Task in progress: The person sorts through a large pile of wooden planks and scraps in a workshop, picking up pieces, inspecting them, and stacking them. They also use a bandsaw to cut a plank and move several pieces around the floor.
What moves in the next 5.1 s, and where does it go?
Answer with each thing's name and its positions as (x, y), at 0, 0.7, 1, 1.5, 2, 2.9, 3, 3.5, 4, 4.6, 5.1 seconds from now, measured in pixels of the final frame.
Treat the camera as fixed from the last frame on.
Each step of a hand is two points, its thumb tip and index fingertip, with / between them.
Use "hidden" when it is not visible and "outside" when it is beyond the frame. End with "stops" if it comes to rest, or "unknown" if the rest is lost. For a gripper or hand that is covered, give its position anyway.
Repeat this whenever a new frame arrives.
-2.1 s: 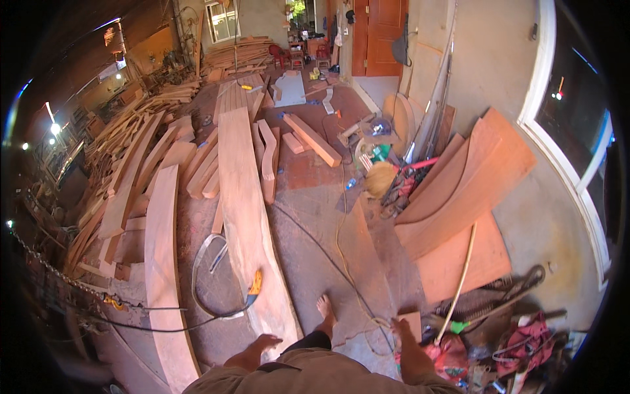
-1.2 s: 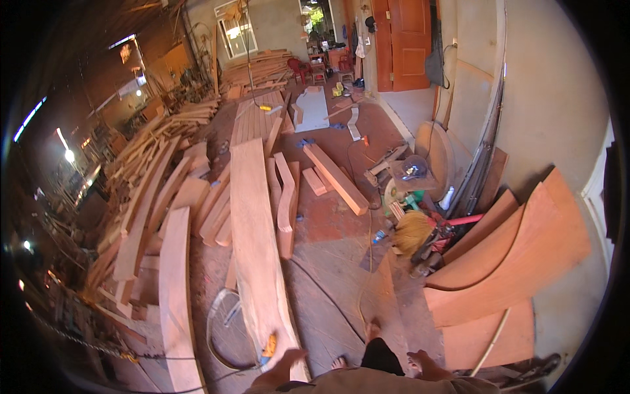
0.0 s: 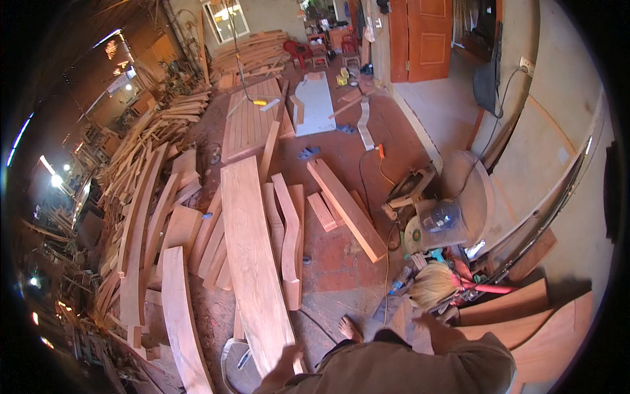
left hand: (302, 344)/(302, 347) (286, 296)/(284, 302) (266, 269)/(262, 267) (287, 262)/(286, 260) (280, 194)/(278, 197) (305, 120)/(301, 123) (307, 112)/(304, 115) (310, 138)/(309, 143) (294, 102)/(290, 104) (327, 114)/(330, 119) (317, 109)/(318, 115)
right hand: (409, 320)/(418, 321) (396, 282)/(401, 282) (386, 220)/(390, 219) (383, 228)/(389, 228) (372, 177)/(376, 181) (370, 101)/(371, 102) (364, 97)/(365, 98) (354, 104)/(356, 105) (325, 82)/(326, 83) (314, 94)/(316, 95) (305, 92)/(305, 94)

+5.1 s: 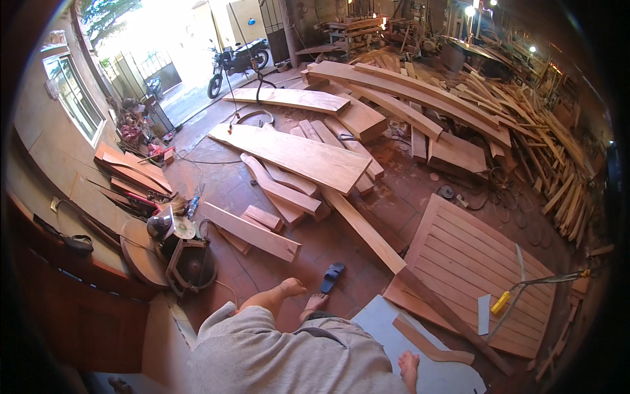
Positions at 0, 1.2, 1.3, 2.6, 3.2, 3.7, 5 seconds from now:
left hand: (306, 293)/(302, 289) (306, 300)/(302, 295) (307, 299)/(303, 294) (309, 296)/(305, 286) (249, 301)/(247, 302) (213, 285)/(214, 288) (181, 172)/(182, 174)
right hand: (406, 351)/(409, 354) (386, 370)/(385, 372) (386, 370)/(385, 371) (390, 358)/(394, 360) (372, 305)/(376, 307) (299, 224)/(307, 225) (231, 126)/(235, 127)

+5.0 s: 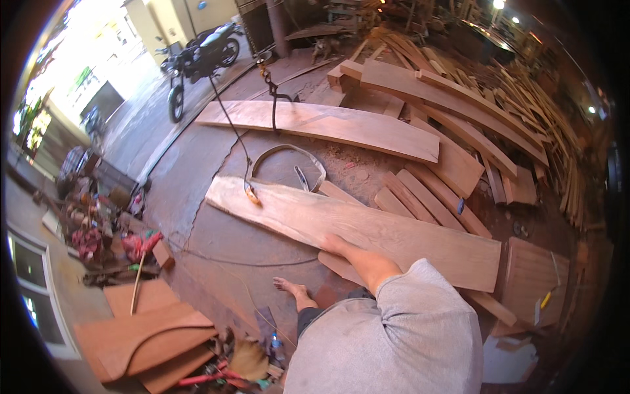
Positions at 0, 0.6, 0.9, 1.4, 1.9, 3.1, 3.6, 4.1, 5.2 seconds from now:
yellow hoist pendant controller: (253, 197) (253, 197) (248, 190) (250, 193) hidden hidden (249, 97) hidden hidden
left hand: (283, 362)/(284, 363) (168, 269)/(168, 269) (183, 275)/(185, 277) (165, 245)/(166, 249) (152, 162)/(152, 165) (213, 67)/(214, 69) (245, 58)/(245, 61) (302, 44)/(301, 46) (382, 30)/(381, 33)
right hand: (321, 246)/(326, 242) (272, 233)/(279, 231) (216, 191)/(224, 188) (225, 189)/(230, 188) (210, 154)/(214, 154) (246, 91)/(249, 95) (275, 82)/(277, 85) (323, 58)/(325, 62) (420, 42)/(420, 45)

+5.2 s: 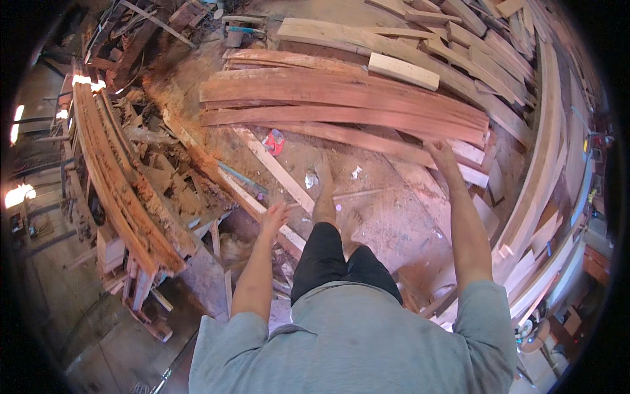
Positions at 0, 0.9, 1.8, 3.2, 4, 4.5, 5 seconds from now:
bundle of curved reddish wooden planks: (345, 118) (338, 122) (331, 140) (324, 139) (324, 139) (329, 144) (349, 154)
left hand: (283, 205)/(285, 205) (316, 119)/(329, 127) (310, 152)/(322, 152) (326, 147)/(330, 158) (302, 140)/(315, 139) (298, 155)/(313, 157) (298, 150)/(310, 152)
right hand: (425, 145)/(426, 146) (372, 123)/(379, 118) (360, 138)/(369, 132) (361, 138)/(366, 134) (357, 153)/(360, 150) (361, 148)/(364, 145) (352, 151)/(358, 145)

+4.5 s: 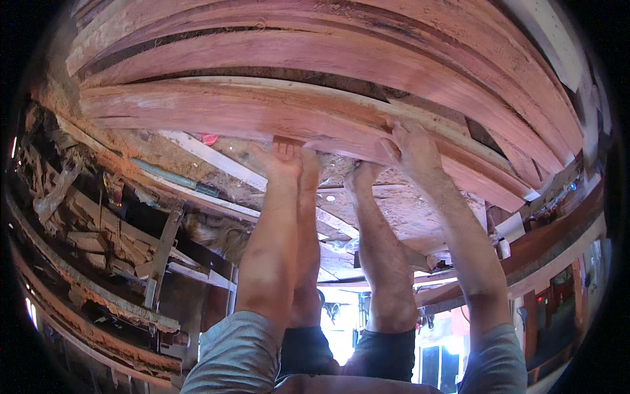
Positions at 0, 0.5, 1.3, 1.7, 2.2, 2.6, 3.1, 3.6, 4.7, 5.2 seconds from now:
bundle of curved reddish wooden planks: (310, 116) (335, 139) (324, 126) (352, 134) (302, 201) (302, 198) (335, 250) (371, 281) (307, 308) (300, 300)
left hand: (247, 146)/(280, 130) (244, 137)/(272, 125) (249, 126)/(281, 99) (244, 113)/(261, 97) (146, 267)/(172, 228) unknown
right hand: (384, 148)/(391, 137) (362, 155)/(377, 138) (371, 92)/(390, 79) (354, 140)/(366, 108) (272, 311)/(291, 248) outside outside/(339, 389) (321, 368)/(330, 351) (301, 348)/(296, 344) (306, 343)/(301, 339)

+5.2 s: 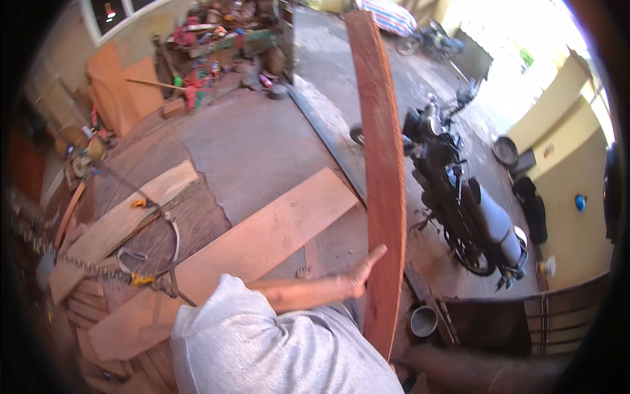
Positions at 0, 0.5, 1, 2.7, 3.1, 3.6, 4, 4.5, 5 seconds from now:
bundle of curved reddish wooden planks: (386, 241) (363, 183) (365, 138) (324, 71) (335, 62) (335, 62) (335, 62) hidden hidden
left hand: (387, 242)/(396, 250) (384, 124)/(384, 140) (373, 69)/(374, 86) (322, 29)/(318, 33) (322, 49)/(317, 54) (340, 50)/(336, 52) (365, 69)/(364, 70) (360, 97)/(361, 97) (352, 124)/(355, 129)
right hand: (376, 370)/(384, 368) (388, 237)/(392, 244) (386, 141)/(391, 152) (344, 37)/(348, 43) (348, 60)/(349, 67) (351, 79)/(346, 86) (315, 83)/(306, 89) (294, 77)/(292, 78) (295, 99)/(293, 98)

